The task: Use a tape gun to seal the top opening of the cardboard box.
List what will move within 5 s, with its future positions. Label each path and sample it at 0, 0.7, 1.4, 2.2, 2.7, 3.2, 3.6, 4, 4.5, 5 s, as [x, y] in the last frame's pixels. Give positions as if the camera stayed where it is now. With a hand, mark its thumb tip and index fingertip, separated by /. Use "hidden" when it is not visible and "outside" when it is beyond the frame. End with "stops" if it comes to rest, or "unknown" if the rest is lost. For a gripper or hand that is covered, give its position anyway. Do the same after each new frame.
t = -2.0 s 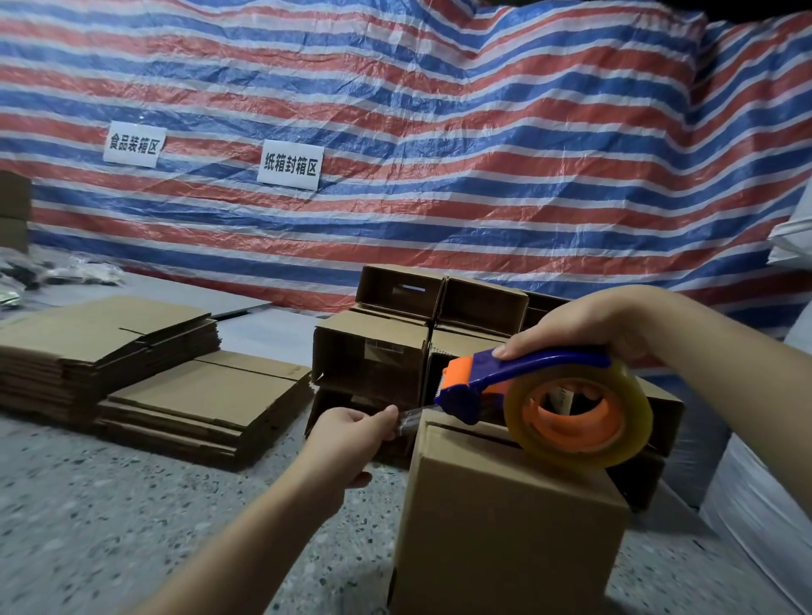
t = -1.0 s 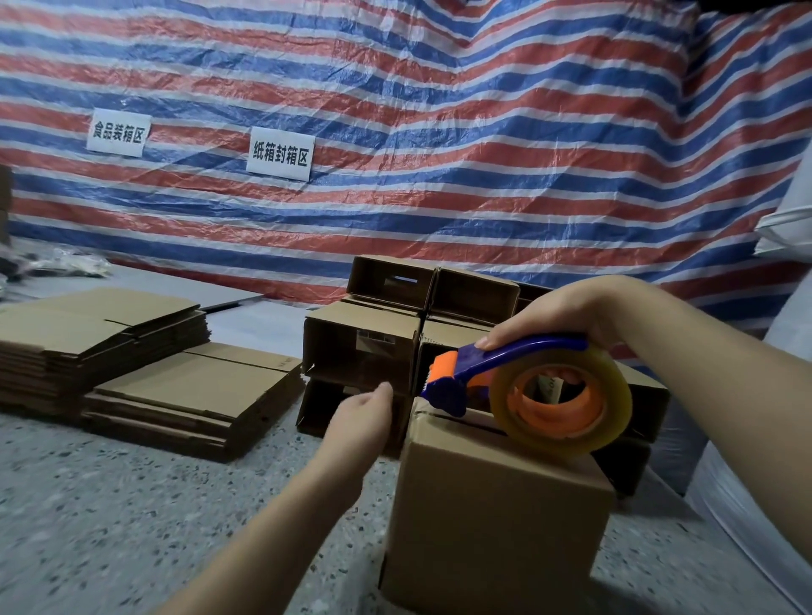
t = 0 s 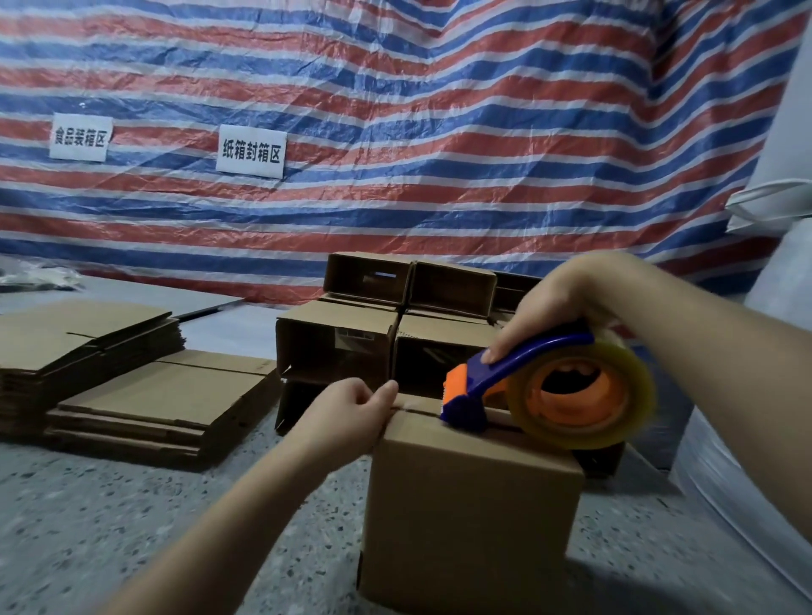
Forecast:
blue and orange tape gun: [556, 385] [608, 393] [672, 401] [736, 441] [764, 426] [790, 396] [729, 518] [606, 469] [683, 554] [683, 554]
brown cardboard box: [469, 505] [472, 510] [485, 512] [467, 508] [467, 509] [467, 507] [465, 507] stops
left hand: [398, 380]/[389, 410] [456, 441]/[442, 390] [522, 474]/[489, 398] [591, 490]/[533, 398] [592, 493]/[557, 420] [591, 492]/[556, 419] [589, 488]/[555, 420] [591, 488]/[554, 418] [589, 490]/[555, 419] [587, 494]/[555, 404]
right hand: [488, 362]/[522, 370] [540, 368]/[570, 380] [578, 374]/[600, 382] [612, 395]/[630, 415] [617, 414]/[662, 407] [652, 384]/[670, 377] [644, 527]/[672, 499] [557, 484]/[598, 492] [597, 400]/[573, 458] [552, 435]/[526, 454]

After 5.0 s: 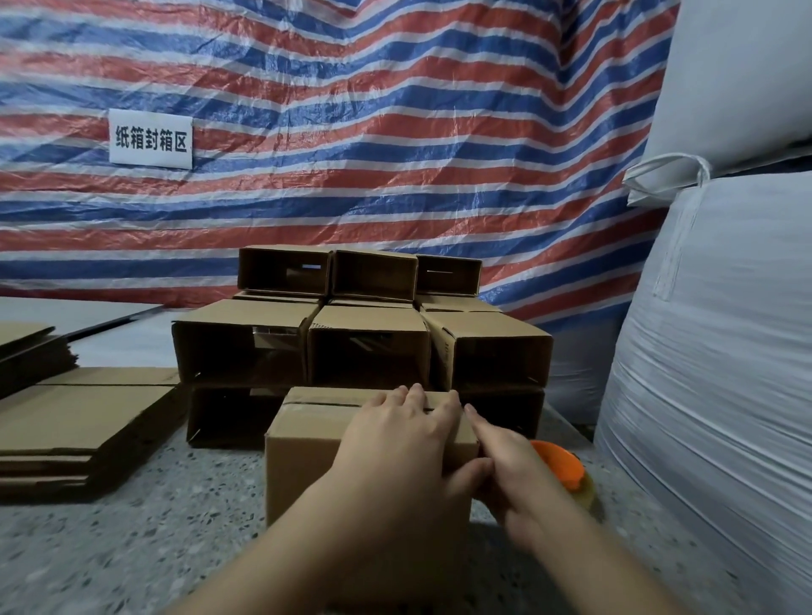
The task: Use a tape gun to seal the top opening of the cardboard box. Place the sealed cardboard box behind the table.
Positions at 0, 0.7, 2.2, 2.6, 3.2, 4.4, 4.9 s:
brown cardboard box: [370, 492] [374, 488] [375, 473] [370, 469] [377, 521] [492, 231] [479, 264]
left hand: [490, 458]/[462, 376] [464, 483]/[458, 358] [294, 364]/[285, 432] [283, 361]/[316, 398] [293, 443]/[290, 481] [435, 164]/[432, 182] [455, 244]/[447, 229]
right hand: [463, 407]/[440, 429] [476, 389]/[429, 376] [461, 373]/[446, 453] [474, 362]/[449, 451] [444, 462]/[436, 491] [539, 187]/[518, 200] [510, 239]/[503, 249]

